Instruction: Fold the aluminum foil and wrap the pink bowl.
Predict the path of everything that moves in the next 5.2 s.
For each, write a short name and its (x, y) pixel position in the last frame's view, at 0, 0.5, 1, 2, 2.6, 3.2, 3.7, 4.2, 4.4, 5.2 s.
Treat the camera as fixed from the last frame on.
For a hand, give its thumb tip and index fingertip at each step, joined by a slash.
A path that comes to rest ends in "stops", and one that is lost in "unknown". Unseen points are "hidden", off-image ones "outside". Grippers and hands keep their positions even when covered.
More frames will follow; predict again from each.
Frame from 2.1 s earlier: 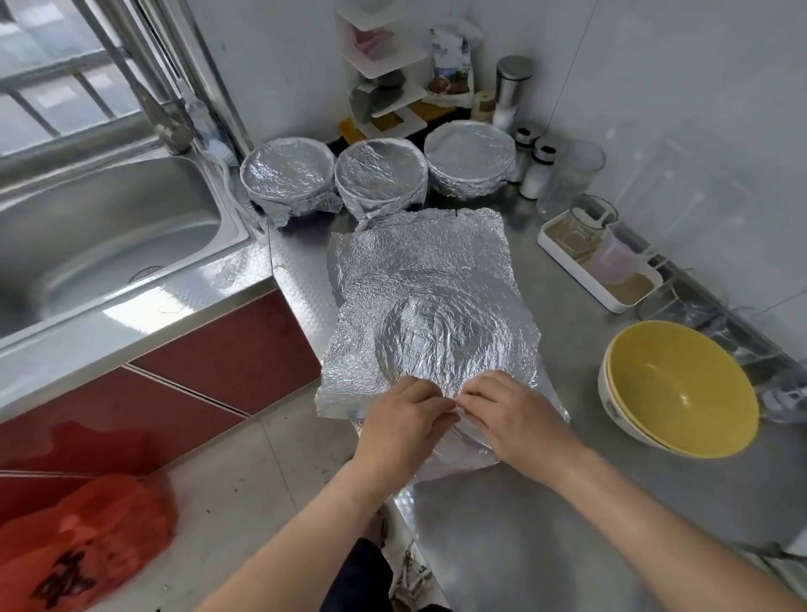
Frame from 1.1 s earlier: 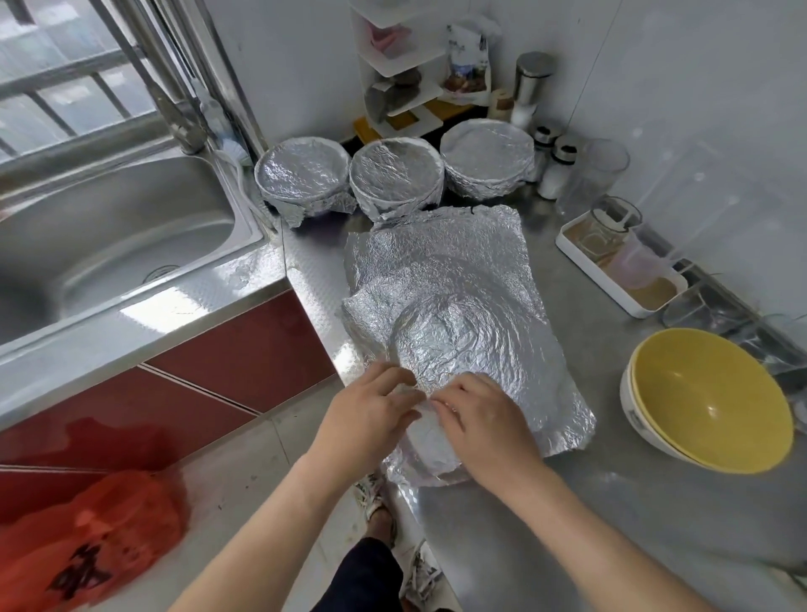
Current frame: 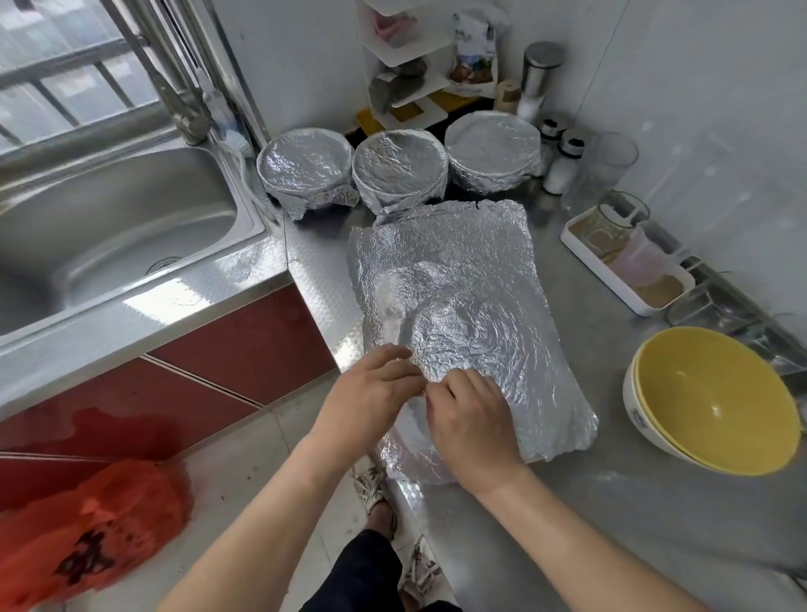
left hand: (418, 384)/(423, 384) (439, 410)/(444, 398) (421, 405)/(428, 402) (428, 418)/(440, 410) (449, 416)/(439, 411) (422, 381)/(428, 374) (441, 403)/(454, 377) (436, 418)/(434, 409) (437, 426)/(437, 413) (401, 386)/(422, 382)
right hand: (436, 392)/(438, 402) (440, 402)/(437, 395) (447, 413)/(453, 417) (448, 425)/(453, 418) (456, 417)/(457, 416) (466, 395)/(460, 406) (445, 398)/(445, 352) (440, 423)/(448, 417) (448, 422)/(450, 417) (432, 402)/(434, 375)

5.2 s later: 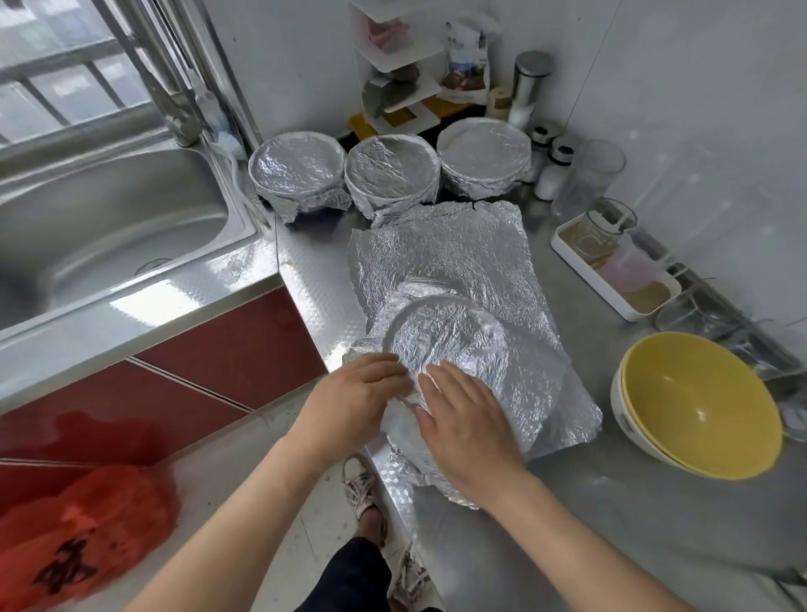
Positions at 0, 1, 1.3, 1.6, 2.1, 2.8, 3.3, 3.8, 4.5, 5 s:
foil-covered pink bowl: (446, 353) (446, 352) (456, 348) (450, 348) (448, 351) (454, 348) (453, 356) (450, 358) (466, 351) (458, 351)
left hand: (390, 388)/(411, 385) (417, 405)/(424, 405) (404, 377)/(413, 371) (387, 386)/(399, 376) (428, 411)/(423, 406) (432, 400)/(427, 403) (394, 390)/(401, 377) (429, 424)/(429, 415) (411, 391)/(419, 384) (411, 401)/(421, 394)
right hand: (421, 405)/(424, 378) (446, 409)/(448, 415) (432, 395)/(428, 397) (398, 409)/(398, 392) (432, 417)/(436, 415) (455, 406)/(449, 416) (413, 403)/(408, 399) (449, 428)/(448, 419) (444, 402)/(448, 417) (445, 415)/(444, 408)

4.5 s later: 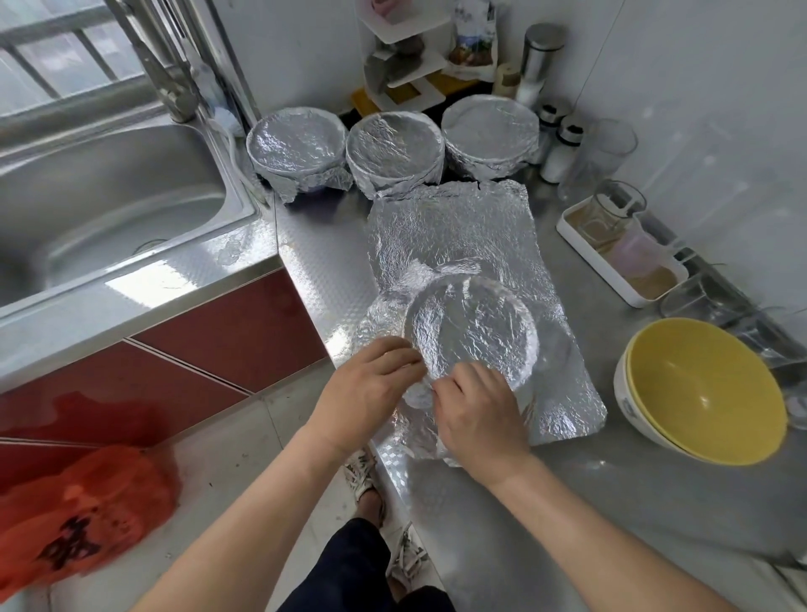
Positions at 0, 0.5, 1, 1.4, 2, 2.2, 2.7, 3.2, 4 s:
left hand: (413, 374)/(421, 367) (412, 384)/(422, 377) (438, 393)/(440, 386) (439, 385)/(439, 384) (427, 372)/(430, 374) (428, 392)/(435, 379) (448, 392)/(446, 392) (422, 370)/(429, 372) (417, 379)/(434, 381)
right hand: (446, 386)/(450, 400) (447, 399)/(446, 391) (448, 411)/(451, 393) (461, 390)/(466, 395) (451, 381)/(453, 390) (455, 403)/(457, 384) (472, 392)/(474, 398) (452, 395)/(454, 378) (494, 385)/(482, 401)

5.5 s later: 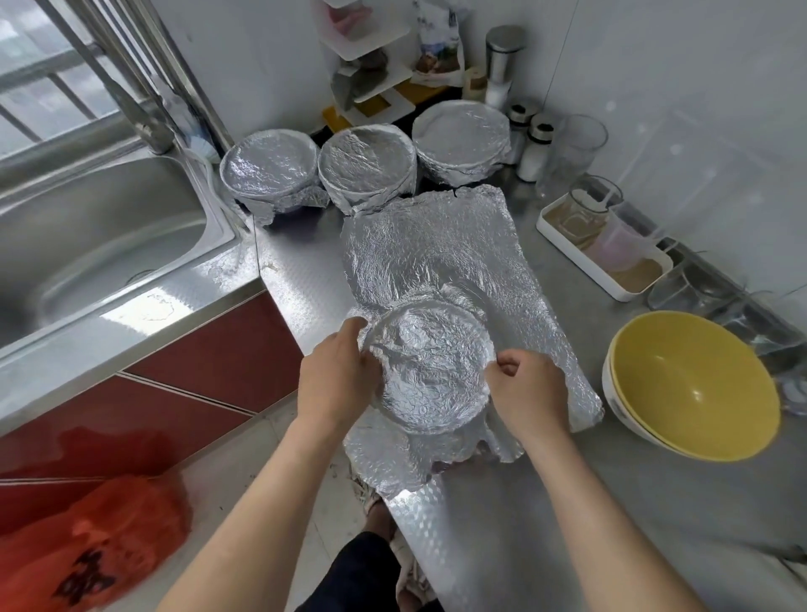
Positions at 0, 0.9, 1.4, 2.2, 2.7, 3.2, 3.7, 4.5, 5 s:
foil-covered pink bowl: (429, 365) (429, 347) (429, 346) (430, 348) (433, 341) (443, 355) (446, 356) (444, 354) (442, 349)
left hand: (363, 344)/(360, 311) (482, 407)/(485, 360) (441, 350)/(427, 314) (384, 342)/(368, 314) (367, 344)/(372, 313) (432, 400)/(428, 356) (456, 425)/(452, 367) (507, 391)/(507, 378) (490, 358)/(490, 328)
right hand: (493, 363)/(497, 389) (498, 362)/(471, 323) (486, 346)/(478, 340) (494, 323)/(508, 311) (483, 293)/(477, 318) (509, 313)/(496, 292) (513, 360)/(492, 344) (511, 371)/(498, 364) (514, 355)/(501, 352)

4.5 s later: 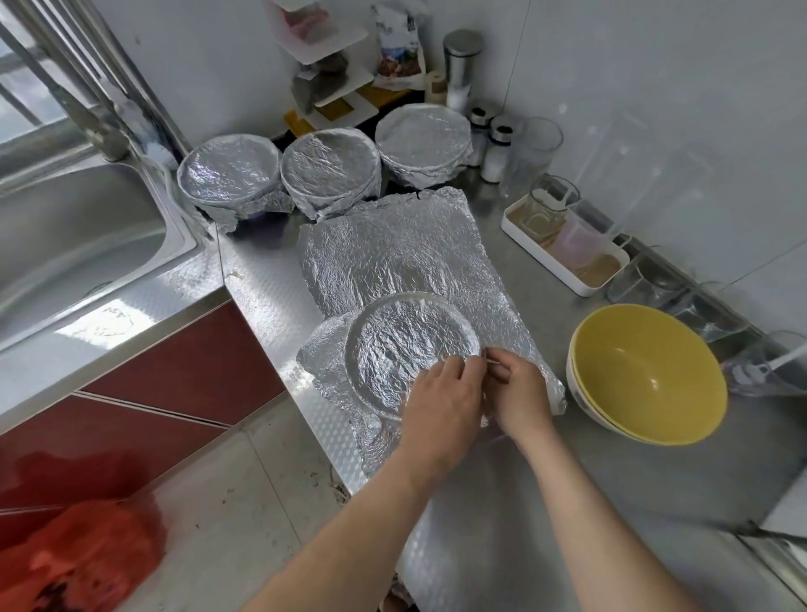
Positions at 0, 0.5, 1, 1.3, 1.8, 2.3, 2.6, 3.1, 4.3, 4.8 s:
foil-covered pink bowl: (412, 356) (410, 351) (414, 356) (413, 357) (411, 357) (414, 348) (417, 365) (422, 368) (376, 374) (374, 377)
left hand: (474, 390)/(474, 377) (456, 358)/(456, 328) (376, 316)/(378, 295) (374, 319)/(373, 297) (375, 322)/(369, 297) (346, 331)/(346, 309) (356, 381)/(351, 356) (368, 319)/(375, 311) (449, 388)/(438, 349) (445, 373)/(430, 337)
right hand: (479, 369)/(466, 363) (481, 354)/(468, 351) (473, 344)/(480, 328) (473, 343)/(481, 330) (473, 325)/(478, 315) (441, 285)/(434, 294) (405, 298)/(404, 296) (449, 312)/(446, 335) (443, 357)/(426, 346) (451, 352)/(427, 345)

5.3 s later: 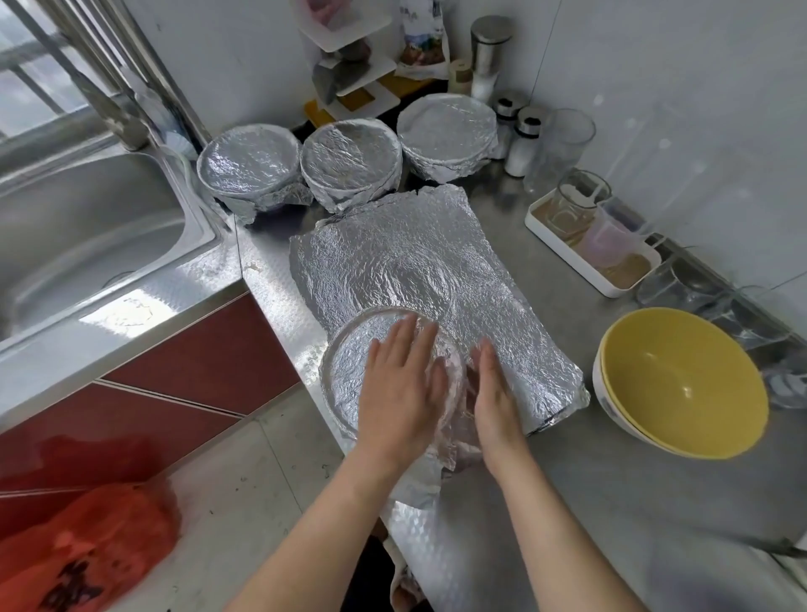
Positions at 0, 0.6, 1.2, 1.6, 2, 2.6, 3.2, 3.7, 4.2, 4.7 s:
foil-covered pink bowl: (391, 376) (396, 378) (415, 377) (415, 380) (420, 376) (401, 376) stops
left hand: (439, 355)/(432, 321) (342, 325)/(351, 315) (351, 342)/(362, 339) (379, 319)/(356, 301) (369, 316)/(379, 322) (344, 341)/(338, 325) (336, 357)/(343, 343) (346, 346)/(329, 330) (348, 335)/(363, 344) (455, 404)/(446, 358)
right hand: (487, 341)/(477, 334) (458, 332)/(448, 321) (444, 317)/(438, 301) (443, 322)/(436, 308) (431, 303)/(417, 296) (481, 372)/(458, 317) (471, 362)/(461, 348) (465, 332)/(469, 314) (448, 336)/(437, 339) (461, 412)/(463, 353)

